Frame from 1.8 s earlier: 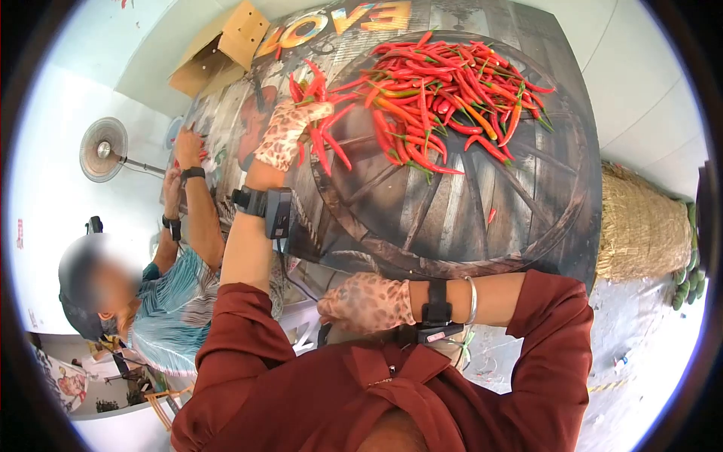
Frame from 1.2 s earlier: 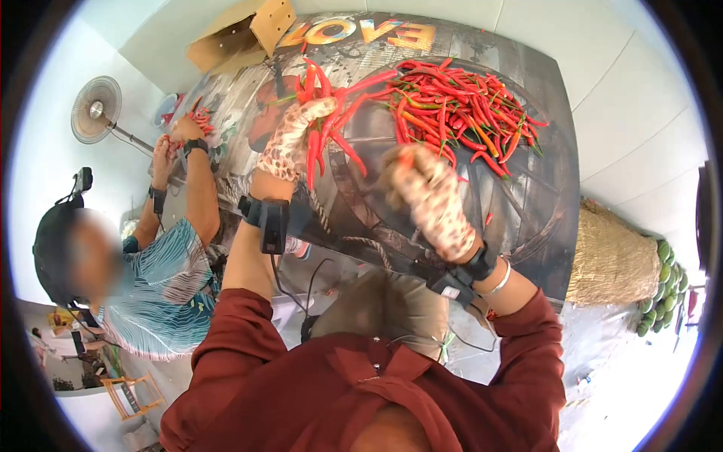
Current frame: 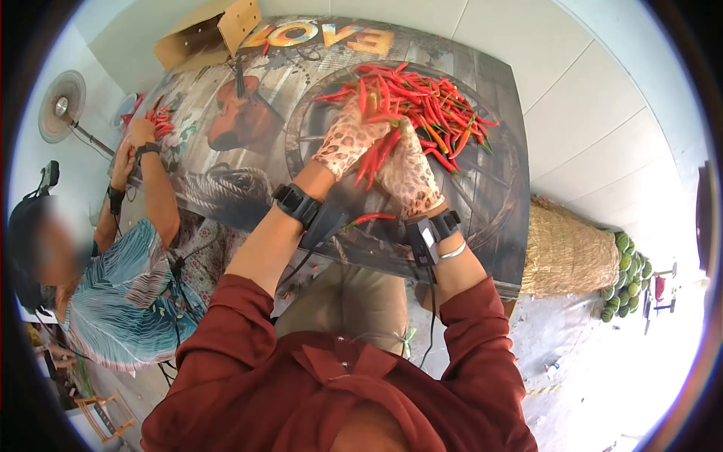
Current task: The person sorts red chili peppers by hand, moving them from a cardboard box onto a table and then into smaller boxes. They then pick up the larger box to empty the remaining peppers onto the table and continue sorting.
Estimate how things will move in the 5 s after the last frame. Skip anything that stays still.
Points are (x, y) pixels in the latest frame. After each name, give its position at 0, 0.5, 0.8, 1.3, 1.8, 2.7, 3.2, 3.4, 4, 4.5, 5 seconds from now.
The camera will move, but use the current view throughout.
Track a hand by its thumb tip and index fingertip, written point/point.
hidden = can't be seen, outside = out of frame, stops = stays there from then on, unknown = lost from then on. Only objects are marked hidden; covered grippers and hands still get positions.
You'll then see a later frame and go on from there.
bunch of red chili peppers: (378, 127) (394, 141) (407, 146) (413, 151) (421, 150) (518, 331) (491, 288) hidden hidden hidden hidden
red chili pepper with green stem: (374, 217) (374, 217) (374, 217) (374, 217) (372, 204) (349, 166) (336, 164) (346, 169) (352, 166) (329, 169) hidden
left hand: (389, 123)/(381, 102) (401, 139)/(395, 105) (411, 156)/(408, 118) (374, 149)/(369, 125) (361, 204)/(363, 195) (333, 173)/(337, 160) (318, 170)/(323, 154) (332, 175)/(336, 163) (339, 178)/(343, 163) (318, 129)/(331, 131) (289, 139)/(298, 139)
right hand: (404, 123)/(381, 116) (405, 128)/(393, 117) (419, 127)/(404, 117) (426, 125)/(416, 122) (438, 125)/(424, 120) (522, 322)/(522, 319) (488, 281)/(496, 282) (484, 285)/(496, 285) (561, 276)/(558, 265) (367, 227)/(369, 214) (362, 222)/(353, 210)

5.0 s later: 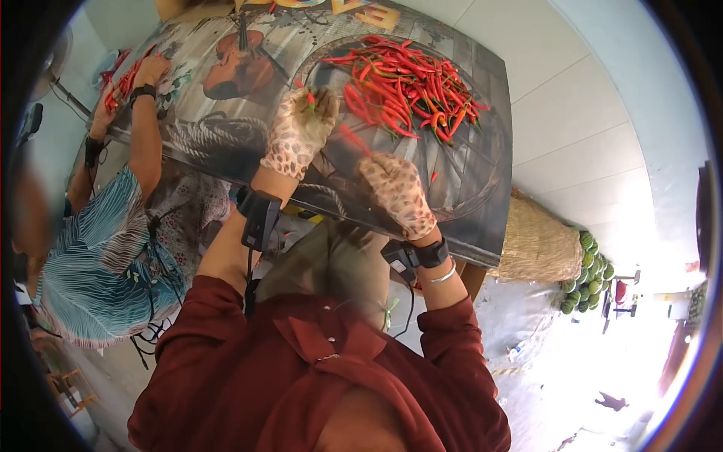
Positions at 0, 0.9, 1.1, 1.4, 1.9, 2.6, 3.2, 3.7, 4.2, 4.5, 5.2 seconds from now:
bunch of red chili peppers: hidden (328, 124) (326, 124) (327, 125) (333, 129) (327, 111) (297, 114) (298, 113) (351, 117) (361, 111) (392, 109)
left hand: (302, 90)/(312, 91) (322, 104)/(331, 99) (322, 105)/(331, 99) (322, 106)/(331, 99) (331, 109)/(340, 103) (339, 101)/(347, 102) (292, 91)/(301, 92) (291, 91)/(301, 93) (344, 98)/(356, 96) (354, 91)/(367, 89) (382, 94)/(398, 94)
right hand: (370, 177)/(363, 163) (376, 123)/(402, 82) (383, 120)/(407, 85) (386, 118)/(404, 91) (409, 119)/(416, 112) (332, 140)/(337, 103) (346, 107)/(366, 82) (360, 111)/(372, 98) (357, 92)/(366, 87) (346, 114)/(372, 83) (375, 110)/(401, 85)

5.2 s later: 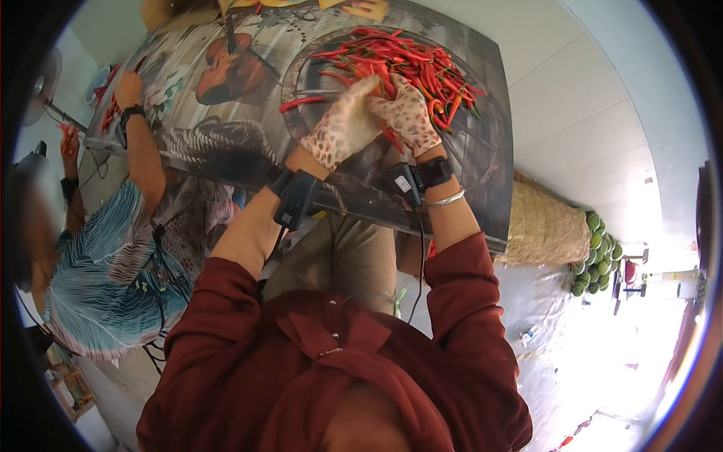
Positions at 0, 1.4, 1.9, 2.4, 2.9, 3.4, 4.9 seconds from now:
bunch of red chili peppers: (385, 99) (504, 275) (466, 268) (451, 268) (442, 263) (437, 246) hidden
left hand: (374, 85)/(391, 83) (347, 114)/(355, 99) (350, 115)/(356, 99) (353, 115)/(358, 100) (425, 234)/(434, 213) (418, 246)/(439, 219) (374, 164)/(385, 150)
right hand: (369, 102)/(393, 75) (499, 272)/(505, 267) (459, 270)/(469, 267) (453, 268)/(459, 265) (447, 262)/(449, 258) (436, 247)/(441, 245) (503, 209)/(500, 199)

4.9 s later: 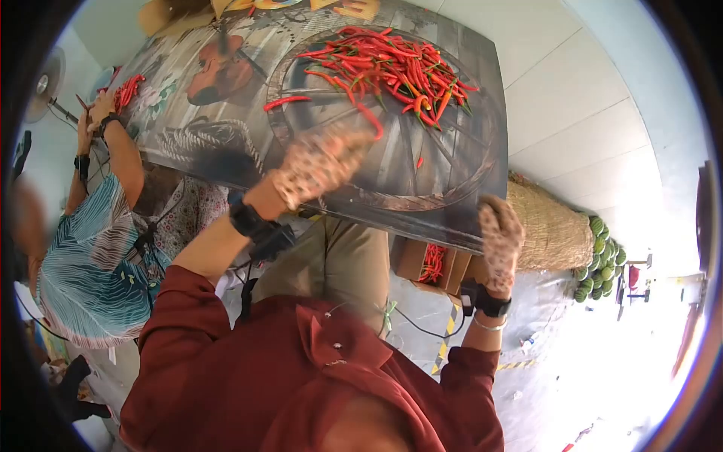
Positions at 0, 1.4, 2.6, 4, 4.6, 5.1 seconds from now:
curved red chili pepper: (372, 118) (374, 137) hidden hidden hidden hidden
left hand: (353, 161)/(364, 146) (317, 88)/(316, 73) (281, 69)/(288, 71) (275, 69)/(290, 61) (278, 67)/(293, 59) (282, 71)/(290, 64)
right hand: (491, 207)/(489, 197) (375, 144)/(385, 132) (321, 99)/(336, 87) (345, 77)/(354, 78) (369, 76)/(371, 74) (350, 105)/(352, 89)

